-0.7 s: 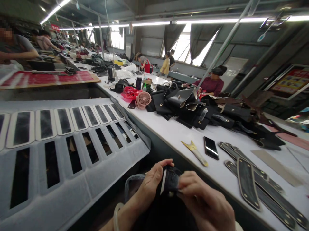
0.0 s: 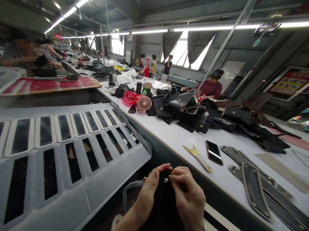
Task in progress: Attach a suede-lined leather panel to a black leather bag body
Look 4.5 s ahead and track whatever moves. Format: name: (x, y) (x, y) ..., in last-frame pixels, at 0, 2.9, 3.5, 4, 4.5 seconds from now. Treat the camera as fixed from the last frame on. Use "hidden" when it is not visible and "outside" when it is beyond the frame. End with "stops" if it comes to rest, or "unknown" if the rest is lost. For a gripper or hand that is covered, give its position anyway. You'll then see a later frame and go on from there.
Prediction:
black leather piece with rounded suede-lined panel: (166, 194) hidden hidden (154, 195) (149, 195)

